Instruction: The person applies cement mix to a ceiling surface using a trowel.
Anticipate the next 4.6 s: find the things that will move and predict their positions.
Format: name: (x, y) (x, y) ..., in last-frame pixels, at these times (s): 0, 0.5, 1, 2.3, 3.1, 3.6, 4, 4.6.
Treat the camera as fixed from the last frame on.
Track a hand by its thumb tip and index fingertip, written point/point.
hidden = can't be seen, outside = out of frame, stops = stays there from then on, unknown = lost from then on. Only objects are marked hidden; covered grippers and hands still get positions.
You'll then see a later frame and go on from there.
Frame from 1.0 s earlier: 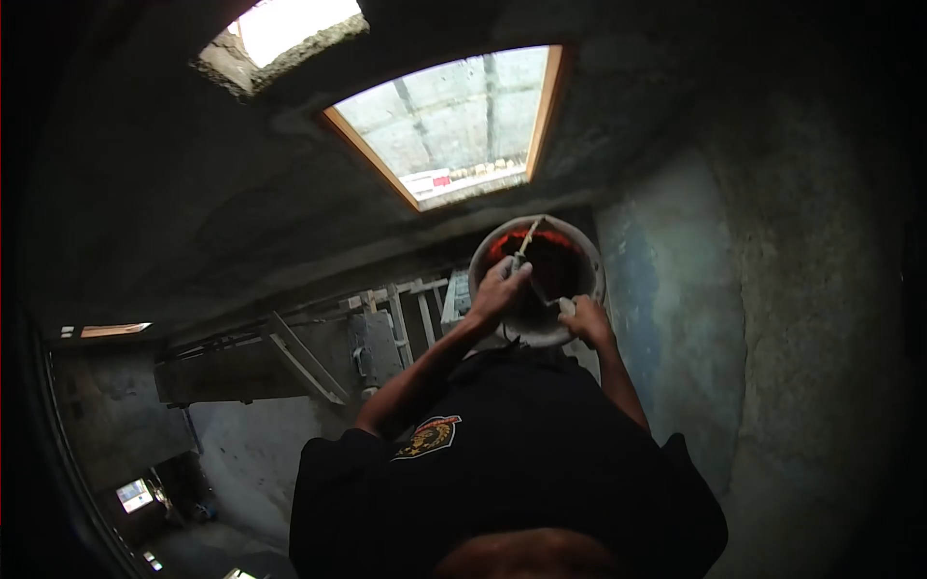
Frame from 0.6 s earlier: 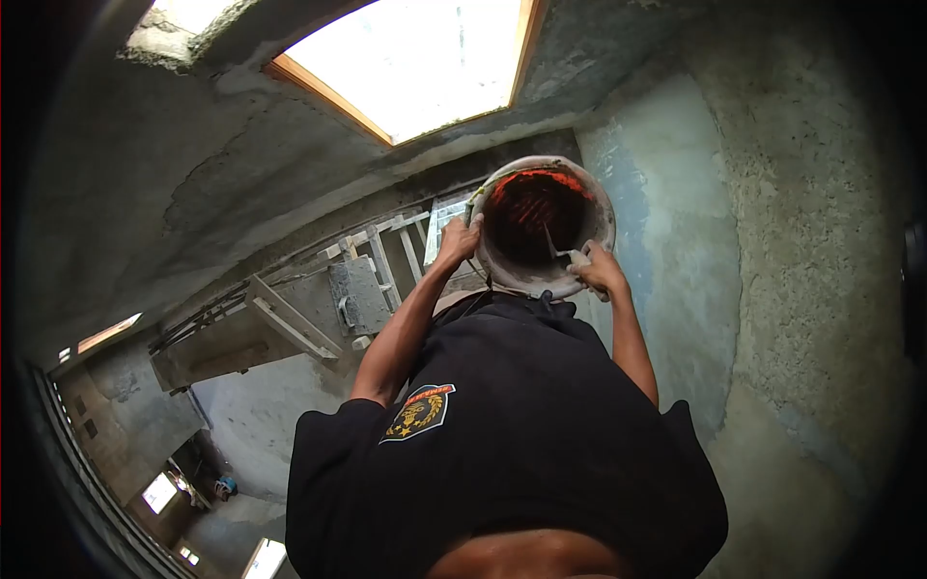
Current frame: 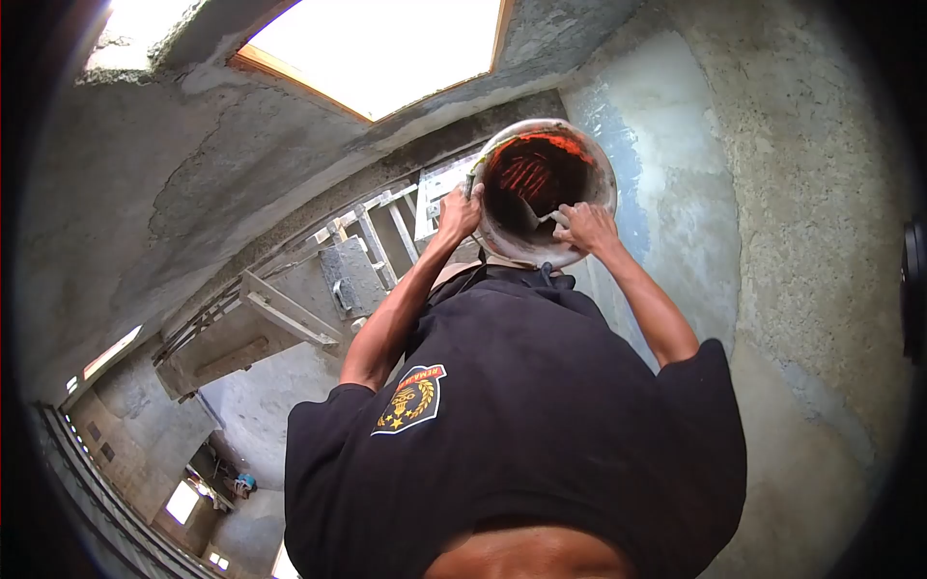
cement-stained orange bucket: (542, 194) (547, 194) (541, 191) (295, 243) (296, 272) (280, 254) (291, 263) (312, 263)
metal trowel: (533, 219) (535, 217) (565, 215) outside hidden hidden hidden hidden
left hand: (482, 187)/(471, 191) (487, 182)/(478, 191) (478, 186)/(467, 197) (327, 204)/(333, 200) (285, 236)/(296, 231) (285, 226)/(293, 234) (290, 229)/(299, 234) (314, 230)/(321, 226)
right hand: (559, 232)/(566, 215) (560, 242)/(567, 228) (580, 254)/(586, 236) outside unknown

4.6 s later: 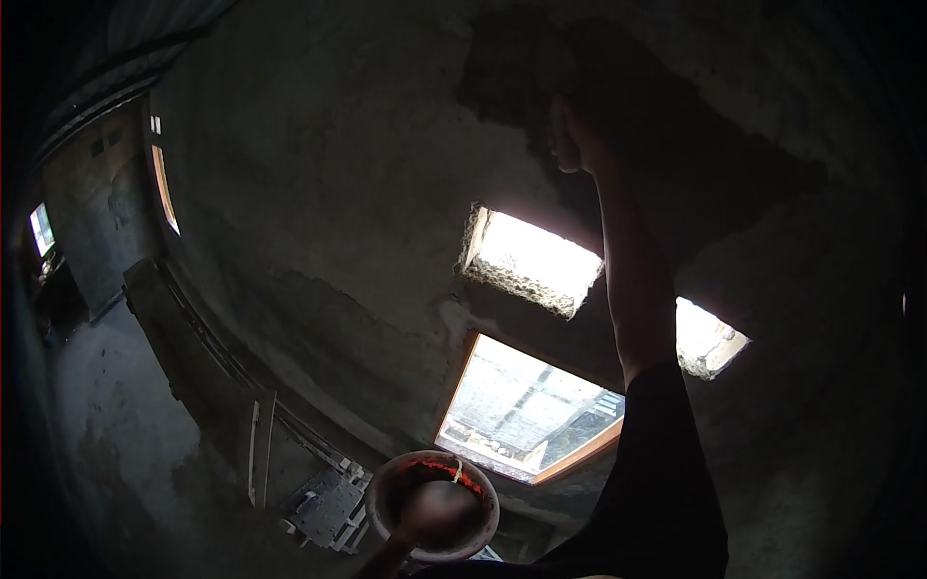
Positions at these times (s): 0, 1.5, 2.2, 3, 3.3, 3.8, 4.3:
cement-stained orange bucket: (432, 505) (427, 500) (425, 505) (424, 506) (428, 505) (423, 508) (413, 501)
metal trowel: (558, 81) (564, 65) (541, 66) (558, 57) (564, 61) (560, 66) (481, 77)
left hand: (467, 498)/(456, 496) (461, 494)/(450, 497) (464, 500)/(450, 498) (461, 499)/(447, 499) (463, 501)/(450, 502) (460, 501)/(451, 507) (448, 495)/(437, 502)
right hand: (562, 99)/(552, 116) (560, 79)/(559, 94) (553, 90)/(551, 102) (559, 67)/(570, 70) (569, 72)/(577, 81) (552, 82)/(556, 93) (483, 84)/(489, 93)

